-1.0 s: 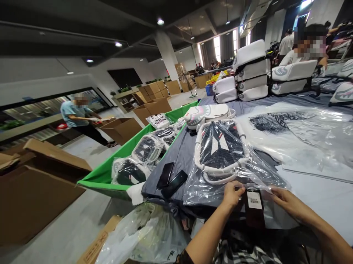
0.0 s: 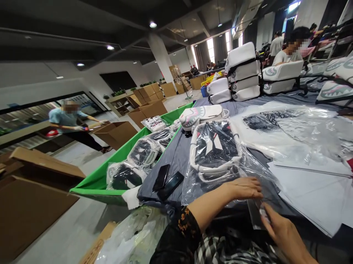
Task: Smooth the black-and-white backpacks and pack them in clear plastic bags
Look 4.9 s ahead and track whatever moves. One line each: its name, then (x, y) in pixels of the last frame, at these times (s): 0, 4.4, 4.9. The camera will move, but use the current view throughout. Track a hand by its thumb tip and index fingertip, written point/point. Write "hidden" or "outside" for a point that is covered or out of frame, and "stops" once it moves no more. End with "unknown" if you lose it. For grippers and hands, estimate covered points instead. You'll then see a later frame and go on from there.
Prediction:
clear plastic bag: (222, 161) (231, 174) (228, 169)
left hand: (256, 200)/(257, 206) (185, 219)/(191, 218) (183, 185)/(189, 192)

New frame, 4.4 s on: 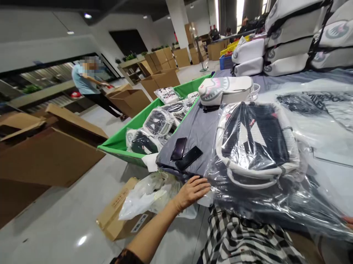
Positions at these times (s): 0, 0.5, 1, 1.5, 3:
clear plastic bag: (259, 158) (259, 152) (262, 152) (262, 150) (264, 150)
left hand: (204, 191)/(210, 191) (206, 160)/(209, 168) (245, 177)/(239, 174) (244, 169)/(238, 171) (244, 169)/(238, 171)

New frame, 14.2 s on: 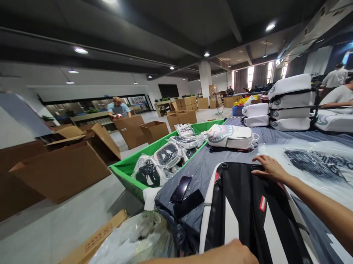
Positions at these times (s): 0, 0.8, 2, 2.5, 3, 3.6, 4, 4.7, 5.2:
black-and-white backpack: (251, 220) (251, 240) (251, 215) (253, 218) (247, 199) (253, 210) (259, 222) (257, 221) (260, 228)
right hand: (250, 171)/(253, 164) (262, 201)/(259, 191) (258, 172)/(257, 168) (248, 210)/(245, 196) (246, 193)/(242, 188) (243, 238)/(242, 244) (234, 170)/(231, 172) (235, 166)/(238, 171) unknown

